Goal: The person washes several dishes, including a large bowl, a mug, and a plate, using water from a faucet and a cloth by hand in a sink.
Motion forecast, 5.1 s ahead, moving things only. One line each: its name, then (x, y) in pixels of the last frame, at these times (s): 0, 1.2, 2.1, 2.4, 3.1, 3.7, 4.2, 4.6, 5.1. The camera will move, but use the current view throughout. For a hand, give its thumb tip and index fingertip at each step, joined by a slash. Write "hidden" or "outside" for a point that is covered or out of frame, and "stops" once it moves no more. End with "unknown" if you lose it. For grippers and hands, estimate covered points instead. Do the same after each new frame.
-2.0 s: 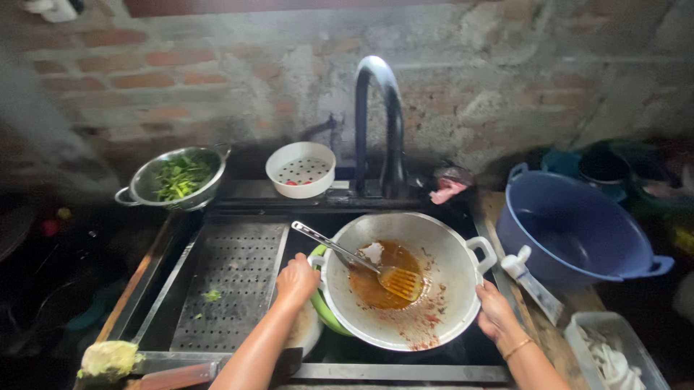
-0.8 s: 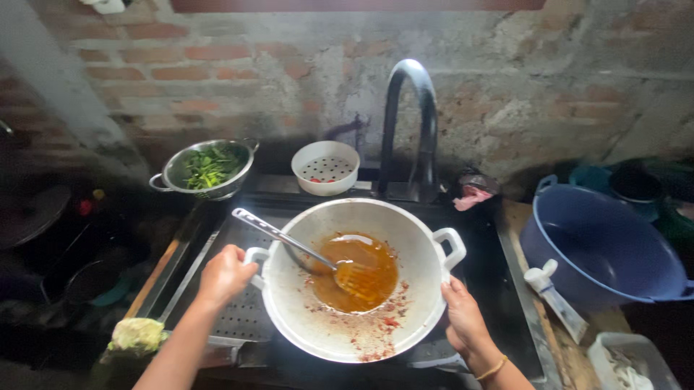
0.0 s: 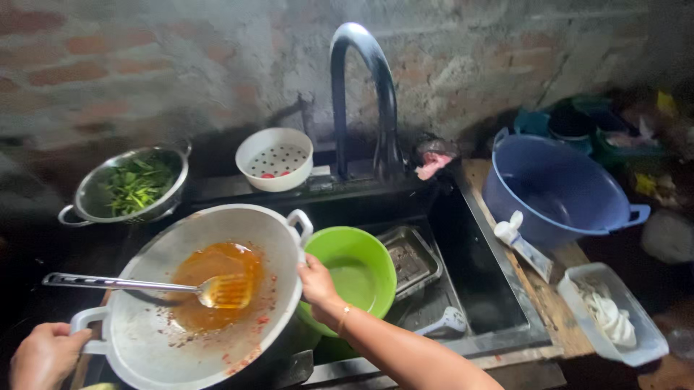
metal wok with slotted spatula: (206, 296) (213, 292) (212, 287) (212, 289) (218, 274) stops
green plastic bowl: (347, 277) (347, 277) (343, 282) (345, 283) (384, 255) (395, 243) (394, 251) stops
left hand: (91, 331)/(67, 337) (96, 322)/(87, 321) (114, 324)/(106, 322) (111, 321)/(106, 322) (277, 327)/(267, 314) (337, 306)/(335, 309) (320, 320)/(316, 325) (332, 308)/(329, 310) (345, 306)/(349, 306)
right hand: (298, 264)/(291, 257) (289, 265)/(291, 253) (364, 257)/(378, 240) (385, 261)/(395, 242) (429, 260)/(434, 245) (440, 263)/(444, 240) (466, 296)/(459, 275) (484, 291)/(475, 273) (512, 292)/(502, 270)

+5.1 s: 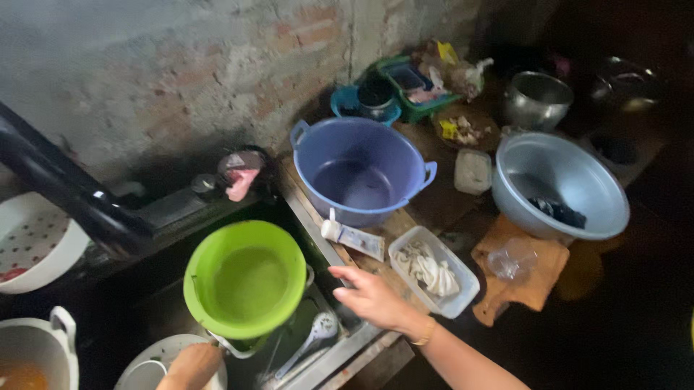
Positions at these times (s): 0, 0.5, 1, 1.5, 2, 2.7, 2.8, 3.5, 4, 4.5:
crumpled pink and black plastic bag: (241, 174) (241, 174) (241, 169) (255, 189) (401, 268) (453, 256) (447, 255) (417, 263) (430, 262) (449, 258)
left hand: (212, 353)/(219, 348) (257, 210)/(241, 198) (240, 185)/(236, 179) (240, 200)/(236, 193) (387, 307)/(388, 287) (440, 293)/(437, 274) (441, 289)/(440, 269) (413, 300)/(422, 294) (418, 300)/(421, 285) (435, 294)/(447, 281)
right hand: (338, 297)/(331, 273) (363, 289)/(359, 268) (330, 293)/(324, 275) (315, 241)/(298, 244) (427, 254)/(398, 242) (491, 257)/(458, 236) (483, 257)/(451, 236) (442, 260)/(409, 256) (449, 261)/(435, 255) (467, 256)/(459, 250)

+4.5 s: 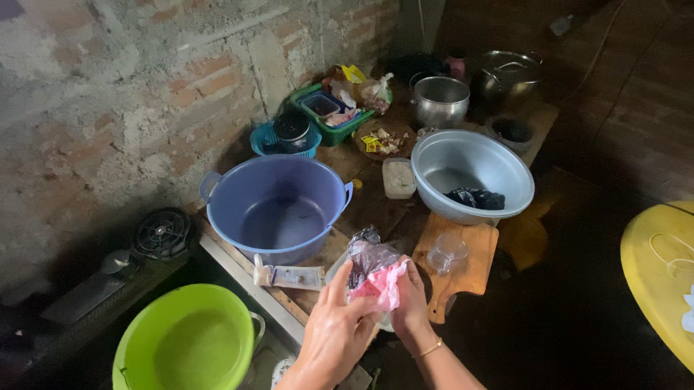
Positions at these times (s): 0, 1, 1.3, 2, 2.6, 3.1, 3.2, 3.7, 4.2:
crumpled pink and black plastic bag: (376, 272) (375, 276) (386, 272) (386, 266) (386, 272) stops
stained white cloth: (363, 296) (363, 296) (363, 296) hidden hidden (378, 295) (377, 290) (373, 291) (380, 289)
left hand: (368, 315)/(375, 298) (390, 303)/(385, 279) (381, 302)/(381, 305) (386, 298)/(383, 295) (380, 304)/(375, 274) (379, 304)/(367, 286) (380, 304)/(369, 284) (384, 308)/(369, 276) (393, 305)/(359, 274)
right hand: (399, 262)/(391, 257) (396, 262)/(383, 262) (411, 260)/(395, 253) (411, 257)/(390, 255) (411, 259)/(395, 256) (409, 248)/(395, 248) (409, 244)/(382, 252) (408, 249)/(376, 255) (404, 248)/(373, 252)

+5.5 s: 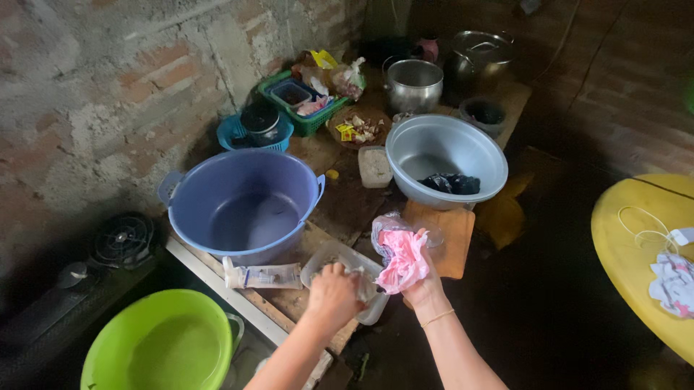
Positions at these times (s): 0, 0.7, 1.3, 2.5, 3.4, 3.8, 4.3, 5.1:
crumpled pink and black plastic bag: (400, 252) (379, 246) (373, 251) (371, 244) (387, 250) (383, 243) (228, 315) (187, 324)
stained white cloth: (356, 282) (363, 276) hidden (347, 266) (330, 264) (354, 292) stops
left hand: (364, 303)/(354, 275) (382, 276)/(372, 266) (364, 286)/(366, 279) (351, 277)/(353, 268) (337, 272)/(327, 248) (337, 275)/(325, 245) (207, 321)/(175, 298) (174, 371)/(169, 337)
right hand: (425, 237)/(403, 232) (401, 240)/(392, 234) (395, 239)/(382, 236) (395, 238)/(384, 226) (418, 238)/(396, 233) (418, 228)/(401, 219) (263, 261)/(226, 283) (226, 283)/(200, 291)

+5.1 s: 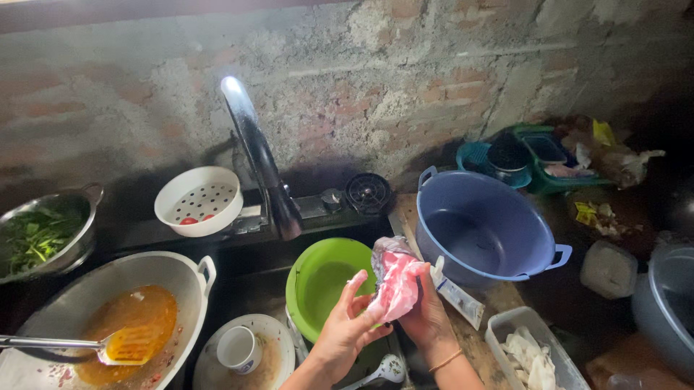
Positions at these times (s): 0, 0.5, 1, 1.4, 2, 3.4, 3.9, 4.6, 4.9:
crumpled pink and black plastic bag: (396, 278) (386, 276) (381, 274) (388, 259) (357, 192) stops
stained white cloth: (529, 360) (529, 360) (529, 360) (529, 360) (529, 360) (331, 280) (321, 288) stops
clear rectangular plastic container: (535, 353) (535, 353) (535, 353) (535, 353) (535, 353) (326, 276) (311, 283) (305, 290) (304, 288)
left hand: (372, 305)/(364, 277) (379, 286)/(356, 245) (365, 268)/(342, 246) (370, 263)/(358, 239) (344, 195)/(322, 185) (256, 251)/(248, 237) (311, 261)/(310, 283) (315, 270)/(312, 280) (319, 292)/(320, 267)
right hand: (426, 267)/(397, 259) (399, 281)/(401, 251) (379, 290)/(386, 262) (376, 281)/(397, 240) (543, 337)/(543, 318) (355, 286)/(357, 282) (340, 289)/(344, 284) (335, 293)/(341, 286) (332, 294)/(338, 287)

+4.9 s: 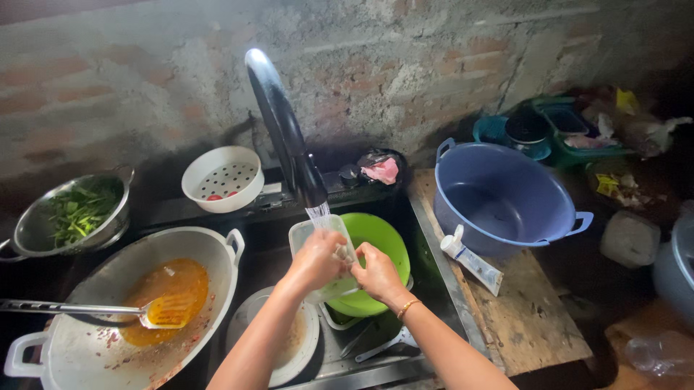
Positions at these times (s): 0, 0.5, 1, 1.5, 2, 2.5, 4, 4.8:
stained white cloth: (342, 253) (329, 258) (336, 257) (357, 278) (350, 305) (397, 307) (510, 299) (538, 321)
clear rectangular plastic container: (325, 258) (325, 256) (334, 254) (341, 270) (341, 300) (388, 305) (505, 296) (536, 318)
left hand: (339, 263)/(340, 240) (297, 216)/(294, 209) (275, 208)/(276, 207) (357, 289)/(362, 270) (356, 280)/(353, 283) (394, 306)/(395, 298) (499, 303)/(509, 287) (537, 315)/(533, 306)
right hand: (352, 265)/(358, 260) (353, 261)/(357, 258) (361, 261)/(364, 255) (372, 277)/(373, 271) (372, 297)/(373, 290) (422, 300)/(419, 290) (543, 299)/(536, 284) (560, 317)/(565, 297)

